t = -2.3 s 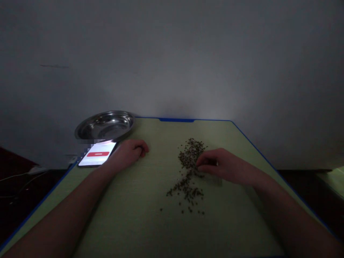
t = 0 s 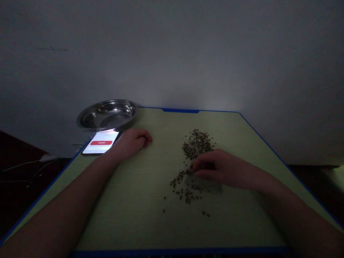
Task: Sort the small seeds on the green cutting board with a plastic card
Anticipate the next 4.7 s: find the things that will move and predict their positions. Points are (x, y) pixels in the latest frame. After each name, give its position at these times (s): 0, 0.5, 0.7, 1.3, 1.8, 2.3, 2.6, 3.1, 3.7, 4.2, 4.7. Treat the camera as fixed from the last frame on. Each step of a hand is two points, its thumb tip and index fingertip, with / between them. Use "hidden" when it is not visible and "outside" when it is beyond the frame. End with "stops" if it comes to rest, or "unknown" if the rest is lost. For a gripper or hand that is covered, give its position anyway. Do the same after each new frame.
clear plastic protractor: (204, 184) (206, 186) (206, 194) (214, 192) (213, 191) (213, 194) (210, 191) (211, 190) (209, 193) (207, 194) (205, 194)
right hand: (197, 176)/(196, 178) (198, 177)/(198, 179) (199, 184)/(198, 185) (206, 185)/(205, 186) (205, 183)/(204, 184) (204, 185)/(203, 186) (202, 182)/(203, 185) (202, 183)/(203, 185) (199, 187)/(198, 188) (198, 188)/(197, 189) (195, 187)/(195, 189)

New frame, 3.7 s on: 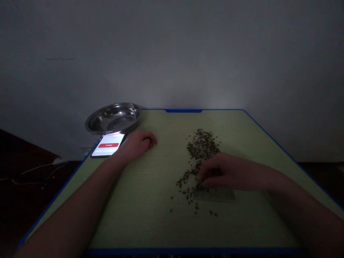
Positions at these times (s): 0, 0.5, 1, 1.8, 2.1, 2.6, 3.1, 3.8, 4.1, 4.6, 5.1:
clear plastic protractor: (215, 192) (214, 193) (212, 193) (209, 191) (208, 194) (203, 196) (191, 189) (192, 196) (195, 199) (197, 203) (198, 200)
right hand: (205, 186)/(204, 187) (204, 187)/(203, 188) (201, 186)/(201, 188) (200, 183)/(199, 186) (198, 185)/(197, 188) (194, 188)/(192, 190) (183, 183)/(183, 185) (183, 191)/(181, 191) (188, 192)/(185, 193) (189, 194)/(187, 196) (190, 192)/(187, 194)

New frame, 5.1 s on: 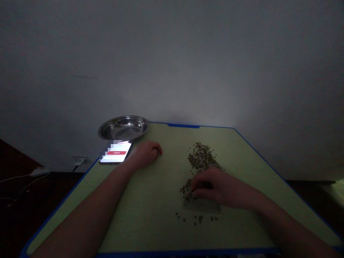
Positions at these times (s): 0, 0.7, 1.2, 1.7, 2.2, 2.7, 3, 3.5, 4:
clear plastic protractor: (202, 203) (214, 215) (197, 204) (205, 217) (212, 225) (205, 238) (192, 225) (184, 238) (182, 240)
right hand: (194, 195)/(192, 198) (206, 205)/(204, 207) (189, 196)/(187, 197) (197, 208)/(195, 211) (202, 211)/(201, 215) (194, 228)/(192, 230) (186, 217)/(187, 219) (183, 237)/(188, 247) (180, 237)/(187, 249)

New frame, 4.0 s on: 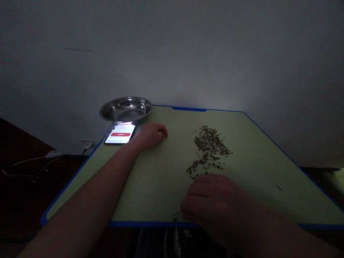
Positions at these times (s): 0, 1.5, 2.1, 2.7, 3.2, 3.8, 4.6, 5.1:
clear plastic protractor: (189, 214) hidden (216, 119) (192, 112) (189, 117) (185, 124) (176, 139) (178, 158)
pile of small seeds: (209, 148) (209, 140) stops
left hand: (159, 135)/(166, 138) (156, 133)/(163, 136) (155, 132)/(161, 137) (156, 134)/(162, 138) (156, 135)/(162, 138) (155, 133)/(162, 136) (154, 125)/(160, 128) (156, 126)/(162, 130)
right hand: (187, 211)/(193, 221) (203, 143)/(207, 144) (213, 111)/(210, 112) (186, 107)/(187, 104) unknown

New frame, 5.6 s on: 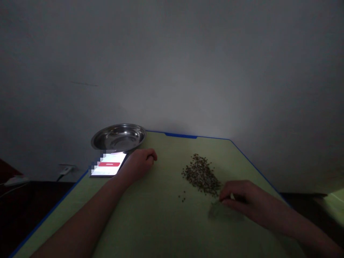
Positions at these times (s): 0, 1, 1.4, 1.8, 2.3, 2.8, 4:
clear plastic protractor: (226, 212) (204, 161) (212, 153) (208, 167) (215, 178) (250, 206) (247, 242)
pile of small seeds: (200, 176) (199, 164) (200, 163) (200, 167) (205, 179) stops
right hand: (222, 200)/(220, 205) (202, 154)/(201, 156) (212, 148)/(211, 151) (205, 160)/(204, 163) (214, 170)/(215, 174) (245, 190)/(249, 198) (240, 224)/(244, 234)

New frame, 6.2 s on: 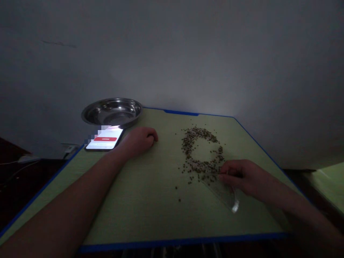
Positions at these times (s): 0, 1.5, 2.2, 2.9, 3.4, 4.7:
clear plastic protractor: (221, 191) (204, 174) (212, 185) (210, 189) (207, 187) (201, 189)
pile of small seeds: (202, 153) (198, 149) stops
right hand: (219, 177)/(226, 185) (200, 167)/(202, 171) (209, 176)/(211, 179) (206, 179)/(209, 183) (203, 177)/(208, 181) (197, 179)/(202, 184)

